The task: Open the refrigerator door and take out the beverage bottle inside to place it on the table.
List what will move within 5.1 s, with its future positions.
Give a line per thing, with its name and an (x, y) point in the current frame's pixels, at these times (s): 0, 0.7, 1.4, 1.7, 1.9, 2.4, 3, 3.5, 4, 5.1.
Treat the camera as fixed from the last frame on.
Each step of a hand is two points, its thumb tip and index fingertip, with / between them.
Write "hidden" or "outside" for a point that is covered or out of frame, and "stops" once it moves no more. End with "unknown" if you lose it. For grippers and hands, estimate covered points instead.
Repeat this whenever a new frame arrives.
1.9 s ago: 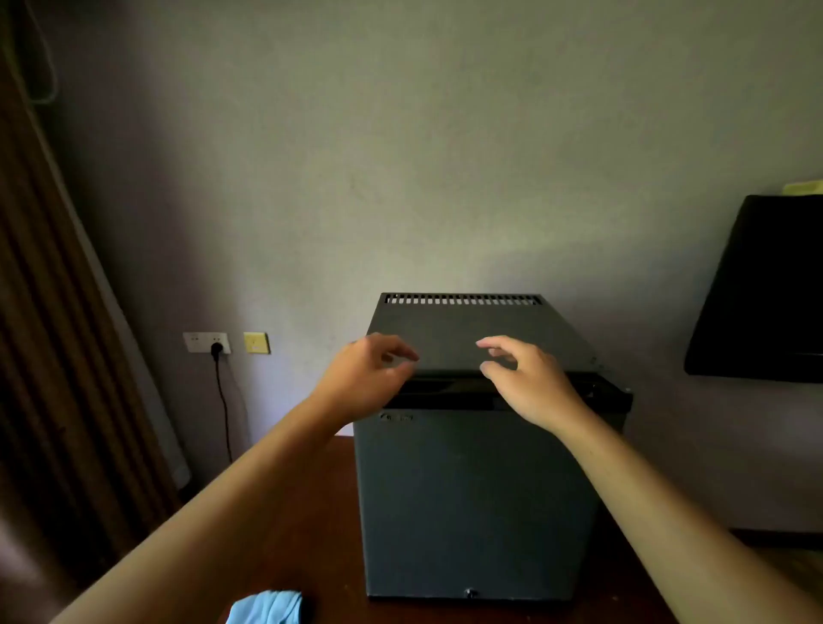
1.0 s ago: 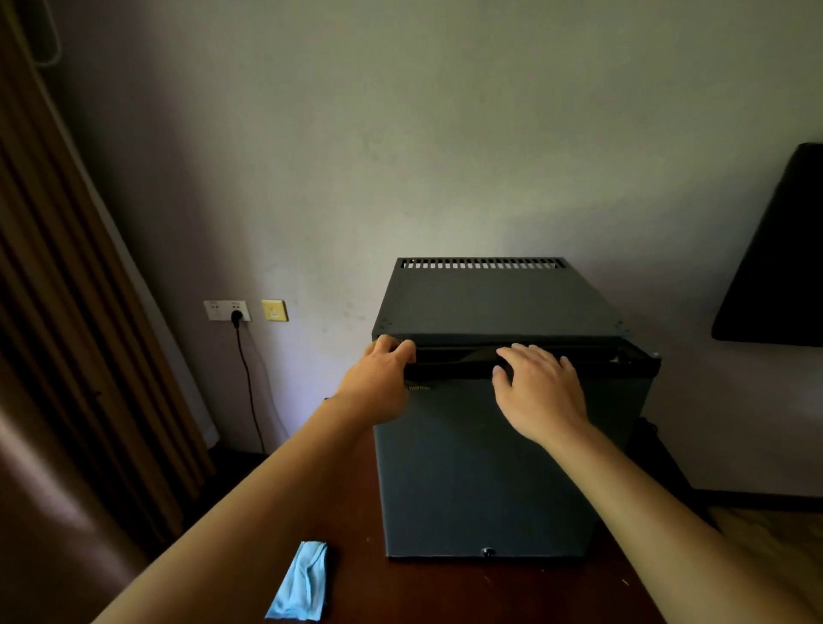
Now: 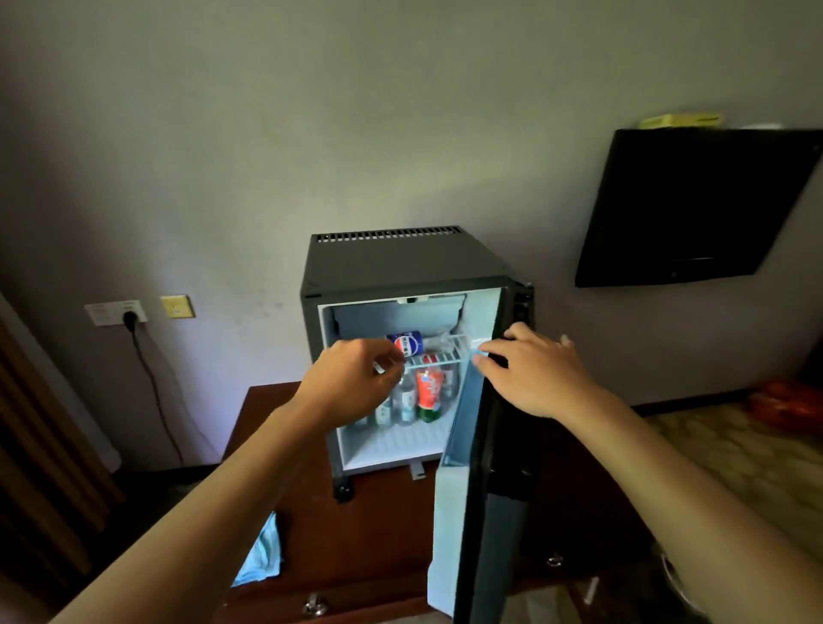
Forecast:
mini fridge door: (486, 470) (633, 467) (572, 410) stops
red-capped drink bottle with orange label: (430, 387) (430, 387) (430, 387) (430, 387) (430, 387) (430, 387) (430, 387) (431, 388) (437, 392) (325, 443)
left hand: (400, 364)/(403, 363) (463, 369)/(469, 368) (433, 389)/(439, 383) (393, 400)/(397, 396) (378, 404)/(381, 399) (398, 393)/(397, 387) (427, 407)/(417, 391) (421, 409)/(414, 396) (423, 414)/(416, 401) (338, 466)/(312, 458)
right hand: (474, 353)/(475, 345) (582, 386)/(604, 359) (502, 381)/(504, 363) (450, 388)/(447, 386) (420, 393)/(415, 389) (425, 387)/(425, 387) (438, 376)/(447, 370) (425, 366)/(429, 370) (432, 378)/(439, 376) (324, 424)/(328, 414)

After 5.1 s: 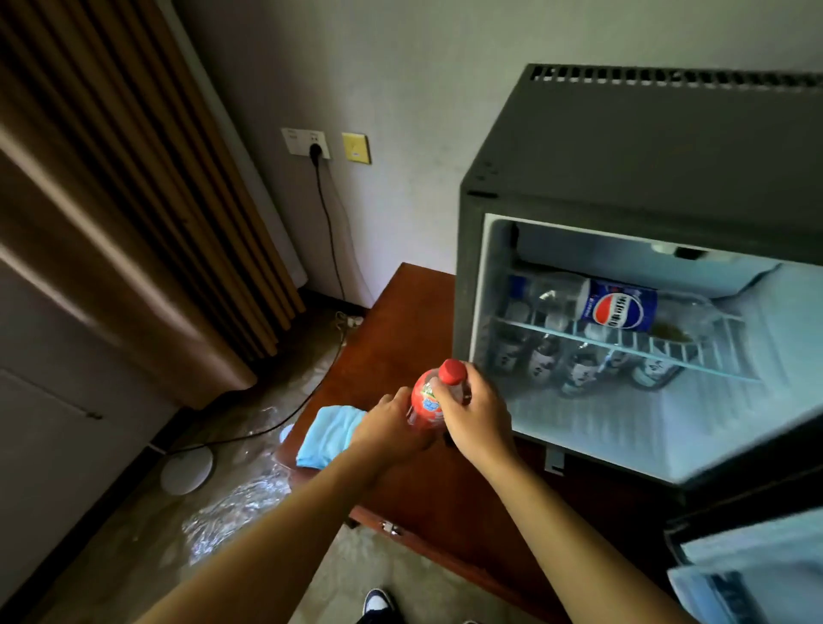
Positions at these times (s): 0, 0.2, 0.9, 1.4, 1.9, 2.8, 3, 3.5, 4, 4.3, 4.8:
red-capped drink bottle with orange label: (435, 395) (394, 384) (372, 321) (378, 300) (397, 276) (401, 265) stops
left hand: (441, 430)/(416, 400) (405, 418)/(382, 394) (365, 343)/(356, 335) (367, 334)/(371, 314) (386, 301)/(390, 285) (385, 294)/(386, 291) (378, 304)/(381, 304) (375, 341)/(379, 341) (414, 392)/(420, 394) (475, 404)/(481, 403) (546, 386)/(552, 376)
right hand: (437, 380)/(449, 363) (391, 373)/(403, 354) (347, 324)/(377, 301) (355, 302)/(381, 282) (377, 273)/(402, 257) (403, 277)/(415, 272) (393, 298)/(391, 298) (391, 342)/(387, 346) (447, 407)/(442, 411) (523, 407)/(517, 404) (573, 364)/(602, 332)

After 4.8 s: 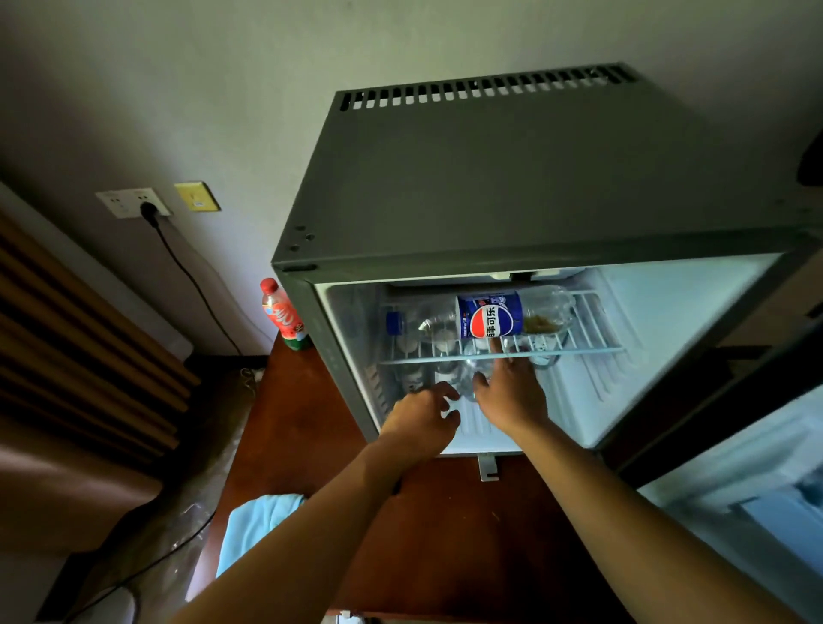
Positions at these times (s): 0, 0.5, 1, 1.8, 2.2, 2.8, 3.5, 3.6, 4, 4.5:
clear water bottle with white cap: (475, 377) (475, 378) (478, 399) (398, 451) (323, 468) (294, 421) (312, 356) (315, 347) (315, 323) (315, 318)
left hand: (456, 409)/(459, 395) (449, 412)/(452, 400) (448, 436)/(451, 418) (398, 479)/(380, 453) (323, 485)/(305, 477) (288, 433)/(273, 428) (304, 372)/(307, 381) (307, 365)/(310, 375) (308, 351)/(312, 353) (306, 348)/(311, 347)
right hand: (475, 375)/(491, 335) (471, 367)/(481, 345) (464, 405)/(477, 385) (374, 447)/(396, 426) (294, 471)/(311, 448) (271, 419)/(282, 398) (294, 340)/(308, 326) (298, 330)/(311, 319) (298, 306)/(313, 295) (302, 307)/(317, 290)

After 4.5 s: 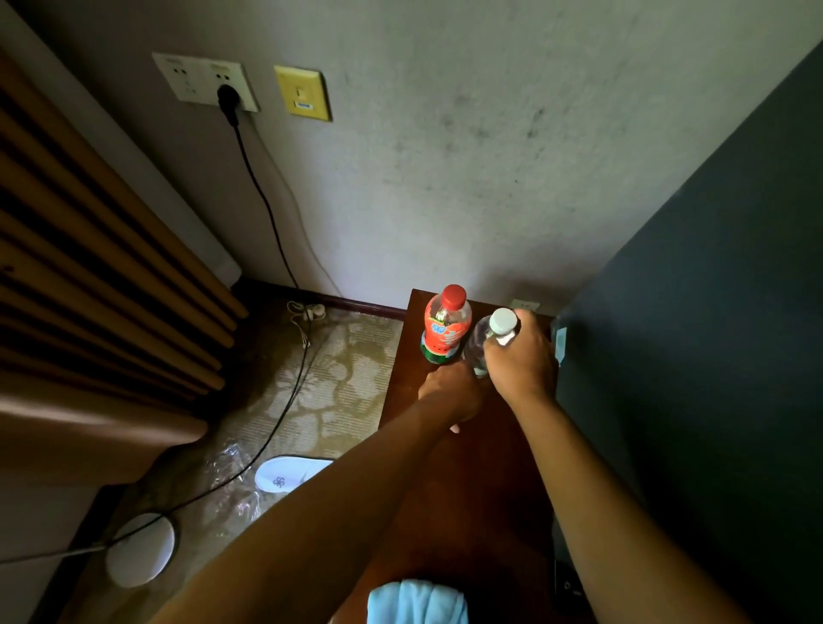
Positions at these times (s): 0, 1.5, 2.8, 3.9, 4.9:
clear water bottle with white cap: (716, 503) (716, 503) (721, 508) (630, 620) (497, 511)
left hand: (475, 386)/(473, 378) outside (719, 607)/(702, 575) outside (525, 574)/(493, 526)
right hand: (491, 337)/(513, 311) outside (765, 532)/(763, 497) outside (501, 551)/(522, 537)

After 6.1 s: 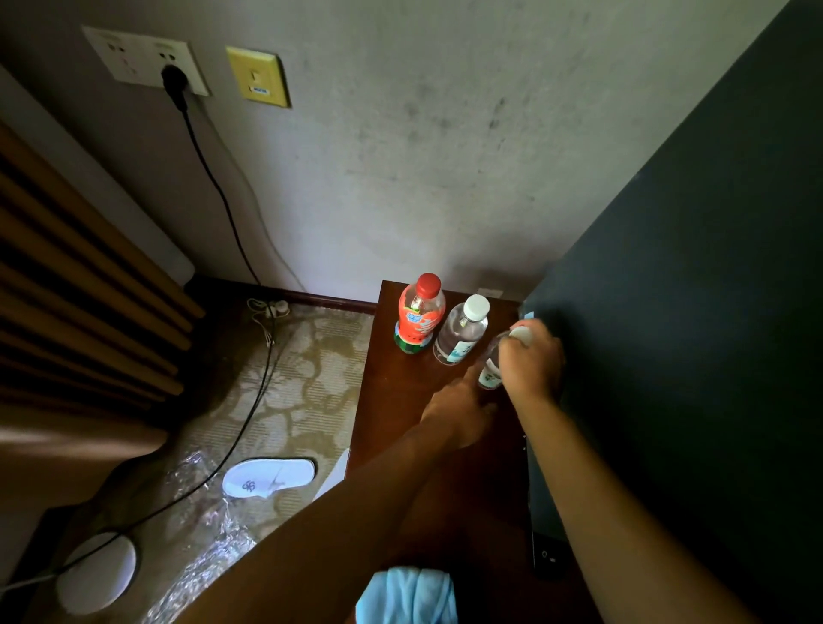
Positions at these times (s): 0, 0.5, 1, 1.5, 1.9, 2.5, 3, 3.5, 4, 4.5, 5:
clear water bottle with white cap: (502, 359) (498, 350) (496, 344) stops
clear water bottle with white cap: (658, 480) (658, 480) (658, 480) (658, 480) (658, 480) (658, 480) (658, 480) (658, 480) (649, 483) (696, 525) (677, 598)
left hand: (493, 404)/(484, 359) (485, 403)/(477, 362) (478, 402)/(471, 363) (465, 412)/(467, 386) (460, 463)/(463, 443) (528, 584)/(528, 568) (690, 606)/(681, 589) (689, 586)/(679, 568) (666, 577)/(658, 555) (673, 592)/(659, 561) outside/(660, 572)
right hand: (515, 337)/(514, 326) (509, 335)/(509, 316) (504, 337)/(520, 301) (526, 370)/(535, 356) (507, 443)/(504, 437) (582, 572)/(594, 610) (736, 591)/outside (693, 511)/(695, 477) (648, 482)/(662, 444) (696, 529)/(711, 505) (698, 611)/(722, 584)

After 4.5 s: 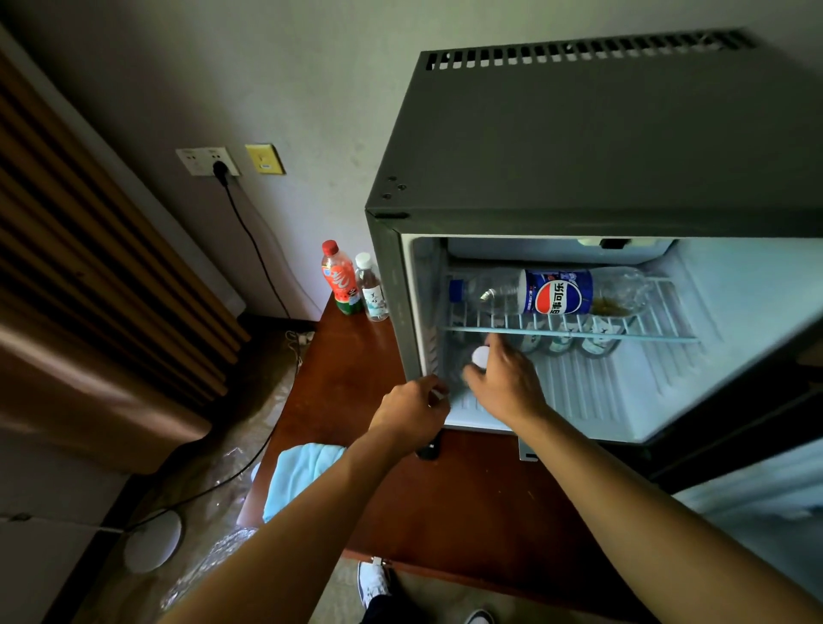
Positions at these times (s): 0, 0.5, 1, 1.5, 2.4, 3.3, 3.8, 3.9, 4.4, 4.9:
clear water bottle with white cap: (478, 367) (463, 416) (418, 434) (356, 431) (326, 366) (332, 320) stops
left hand: (445, 400)/(449, 390) (463, 440)/(455, 403) (430, 452)/(412, 421) (365, 447)/(352, 421) (324, 382)/(319, 353) (321, 324)/(321, 310) (323, 329)/(312, 311) (317, 331)/(309, 320) (316, 367)/(324, 365) (377, 390)/(376, 388)
right hand: (469, 363)/(484, 349) (455, 406)/(475, 390) (405, 426)/(424, 409) (338, 426)/(353, 414) (302, 355)/(312, 341) (314, 307)/(322, 294) (317, 306)/(323, 287) (320, 308)/(326, 292) (331, 351)/(328, 349) (375, 383)/(365, 381)

